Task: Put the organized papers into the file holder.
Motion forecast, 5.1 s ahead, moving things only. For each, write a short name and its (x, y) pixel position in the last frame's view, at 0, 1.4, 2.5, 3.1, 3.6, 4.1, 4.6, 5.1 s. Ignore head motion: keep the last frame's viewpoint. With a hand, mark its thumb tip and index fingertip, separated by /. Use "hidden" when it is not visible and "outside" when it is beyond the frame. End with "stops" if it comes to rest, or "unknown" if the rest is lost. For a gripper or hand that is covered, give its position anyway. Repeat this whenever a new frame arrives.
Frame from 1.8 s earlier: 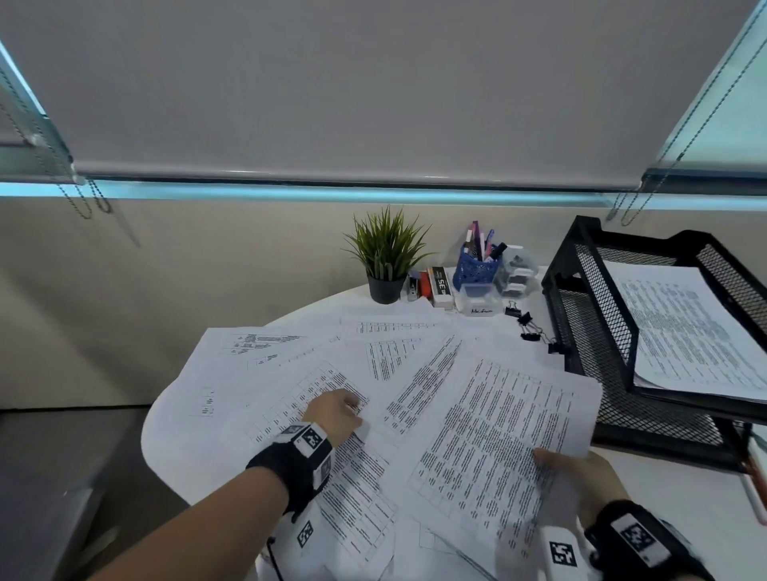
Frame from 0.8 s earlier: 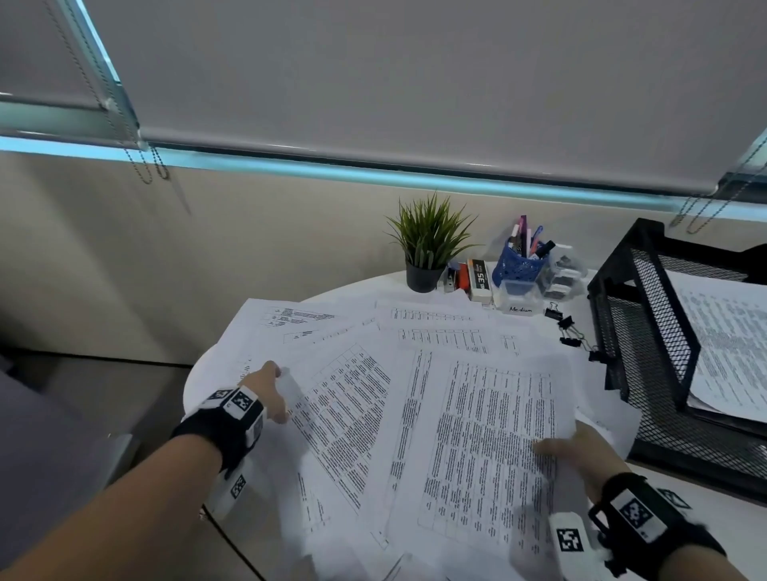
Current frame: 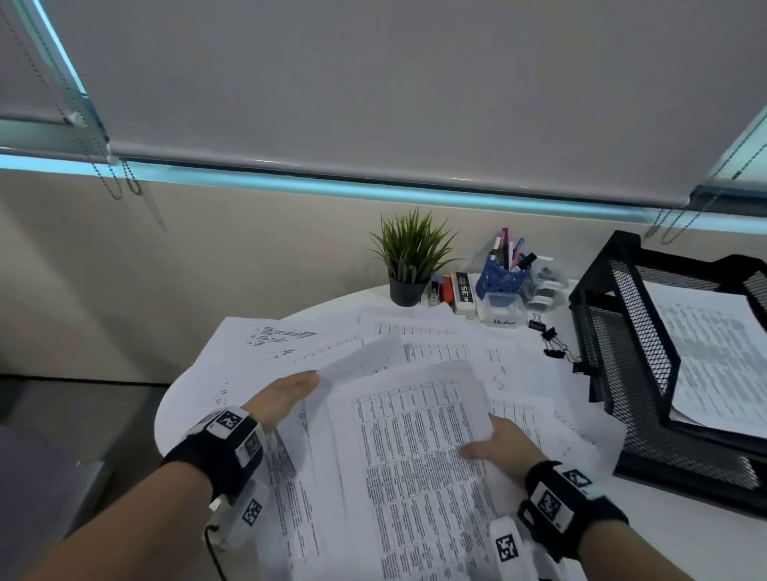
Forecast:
stack of printed papers: (407, 473) (355, 450) (381, 470) (399, 465) (423, 466) (471, 472) (463, 466) (430, 450)
left hand: (327, 374)/(322, 368) (293, 441)/(283, 420) (329, 444)/(320, 425) (343, 446)/(338, 426) (347, 425)/(344, 418) (288, 427)/(236, 395) (339, 404)/(316, 406) (385, 449)/(375, 405)
right hand: (456, 452)/(454, 429) (509, 485)/(575, 458) (443, 465)/(448, 442) (465, 448)/(463, 404) (491, 454)/(487, 439) (532, 478)/(531, 463) (524, 471)/(519, 446) (479, 465)/(476, 427)

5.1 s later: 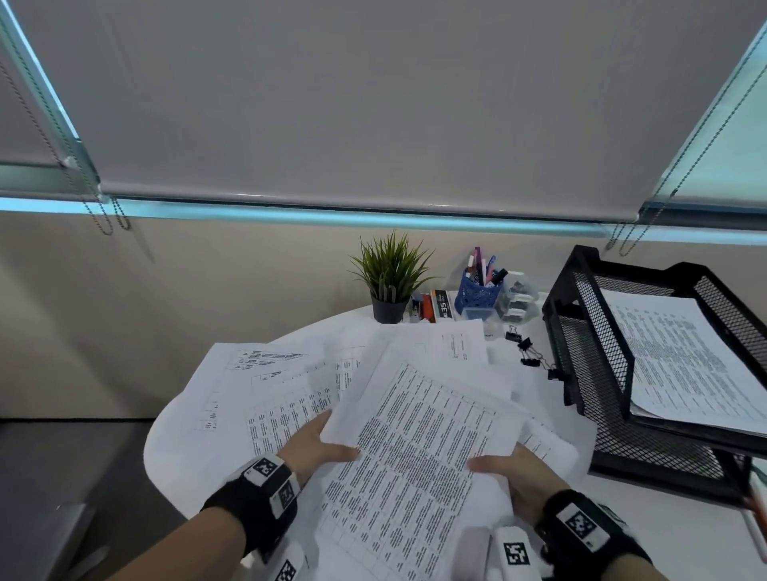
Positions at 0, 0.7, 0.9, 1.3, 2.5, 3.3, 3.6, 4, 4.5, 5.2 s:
stack of printed papers: (413, 458) (409, 347) (400, 364) (409, 337) (424, 351) (438, 372) (436, 379) (437, 382) (426, 378) (439, 370)
left hand: (370, 458)/(360, 418) (354, 337)/(337, 307) (352, 338)/(343, 316) (366, 321)/(345, 301) (379, 309)/(375, 295) (399, 375)/(383, 360) (405, 378)/(384, 359) (408, 382)/(382, 356) (396, 371)/(387, 360) (399, 375)/(386, 374)
right hand: (459, 468)/(456, 433) (471, 349)/(474, 327) (457, 342)/(465, 320) (465, 326)/(476, 305) (468, 350)/(473, 332) (463, 383)/(471, 371) (510, 346)/(503, 344) (521, 331)/(512, 331) (491, 376)/(505, 338) (465, 384)/(475, 379)

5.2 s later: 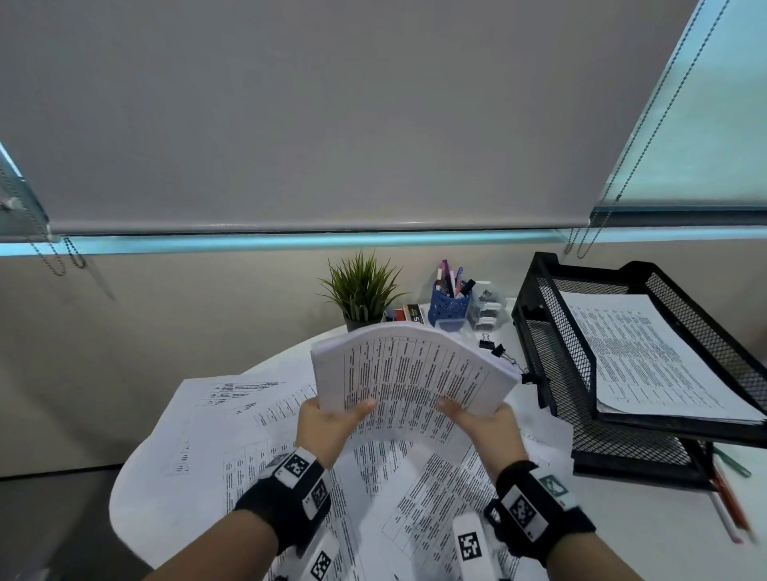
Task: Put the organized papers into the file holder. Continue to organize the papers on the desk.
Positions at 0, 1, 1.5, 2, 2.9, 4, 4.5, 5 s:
stack of printed papers: (410, 389) (479, 337) (615, 305) (622, 347) (636, 349) stops
stack of printed papers: hidden hidden hidden hidden (487, 506) (466, 485) (394, 488) (357, 506)
left hand: (373, 397)/(360, 397) (428, 381)/(427, 355) (600, 345)/(593, 320) (613, 382)/(602, 353) (443, 466)/(436, 445) (321, 487)/(298, 443) (345, 485)/(314, 451) (330, 486)/(296, 461)
right hand: (438, 400)/(447, 394) (545, 389)/(566, 343) (729, 355)/(710, 318) (724, 384)/(705, 349) (583, 446)/(580, 446) (522, 502)/(523, 506) (465, 485)/(466, 477) (405, 487)/(415, 493)

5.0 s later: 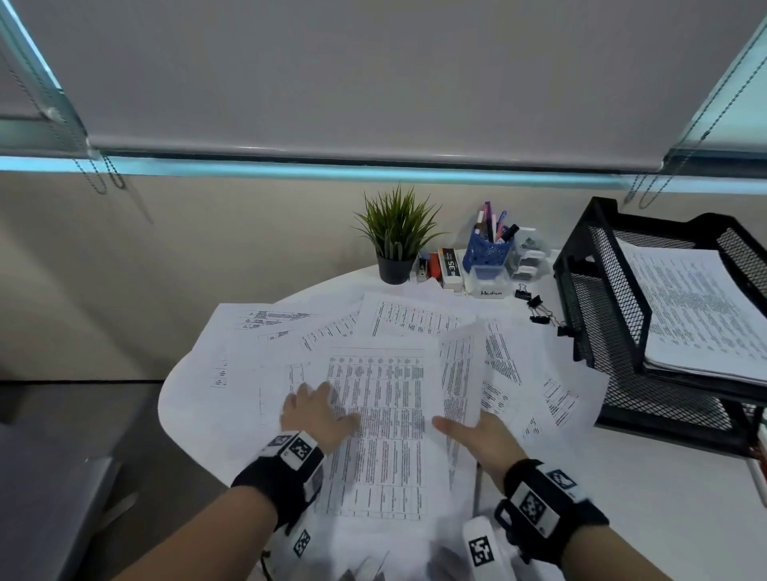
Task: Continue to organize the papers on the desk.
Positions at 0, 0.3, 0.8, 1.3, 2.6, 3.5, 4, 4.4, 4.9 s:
stack of printed papers: (383, 431) (396, 430) (447, 418) (427, 405) (501, 419) (461, 421) (429, 428) (392, 419) (354, 403)
left hand: (357, 411)/(326, 387) (334, 396)/(314, 372) (327, 393)/(309, 376) (335, 389)/(346, 377) (321, 380)/(281, 367) (332, 364)/(323, 378) (363, 390)/(331, 395) (337, 402)/(329, 397) (298, 392)/(287, 395)
right hand: (431, 418)/(440, 426) (444, 436)/(444, 428) (496, 437)/(505, 431) (469, 419)/(472, 406) (544, 431)/(549, 427) (504, 431)/(509, 427) (476, 428)/(481, 420) (487, 399)/(501, 415) (497, 431)/(545, 410)

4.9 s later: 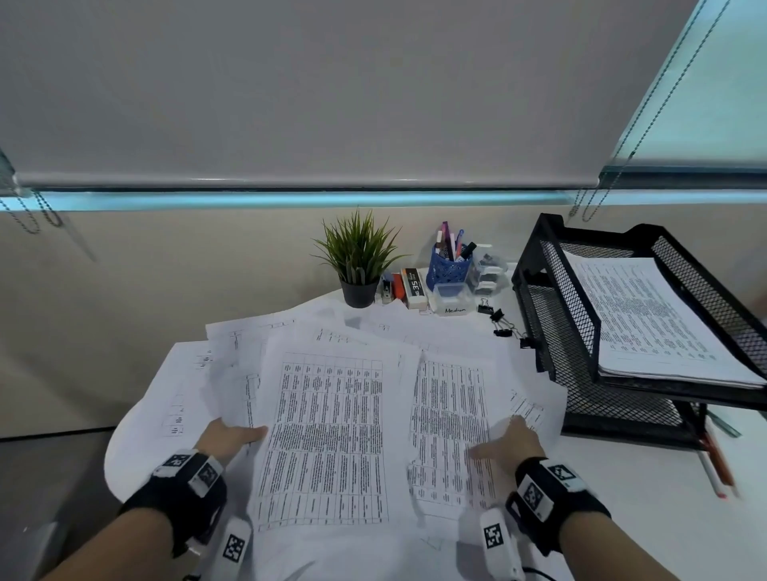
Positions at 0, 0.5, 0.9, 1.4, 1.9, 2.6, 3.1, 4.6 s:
stack of printed papers: (324, 437) (291, 415) (292, 409) (355, 451) (381, 450) (485, 417) (505, 417) (408, 334)
left hand: (263, 432)/(251, 438) (230, 418)/(211, 414) (236, 411)/(220, 406) (305, 426)/(273, 422) (321, 422)/(318, 411) (304, 453)/(272, 410) (266, 401)/(254, 380) (351, 354)/(343, 325)
right hand: (469, 452)/(515, 424) (519, 435)/(509, 414) (509, 425)/(502, 410) (428, 427)/(435, 410) (438, 460)/(435, 434) (526, 445)/(528, 431) (553, 446)/(554, 435) (458, 365)/(460, 349)

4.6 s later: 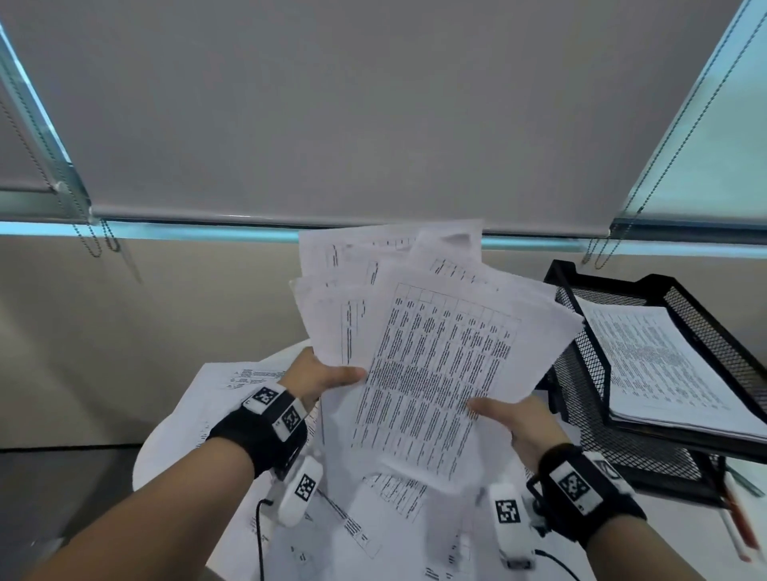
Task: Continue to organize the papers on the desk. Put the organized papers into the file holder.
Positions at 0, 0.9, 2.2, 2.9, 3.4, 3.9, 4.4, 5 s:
stack of printed papers: (425, 365) (418, 360) (416, 374) (481, 371) (659, 353) (703, 361) (694, 368) (709, 369)
left hand: (373, 381)/(366, 354) (390, 340)/(378, 328) (382, 395)/(371, 380) (425, 411)/(422, 384) (585, 370)/(582, 354) (626, 382)/(615, 363) (643, 415)/(608, 385) (483, 445)/(471, 432)
right hand: (471, 398)/(473, 384) (466, 342)/(475, 326) (442, 401)/(451, 390) (521, 381)/(522, 372) (718, 401)/(696, 356) (762, 403)/(729, 363) (713, 399)/(716, 398) (618, 427)/(613, 421)

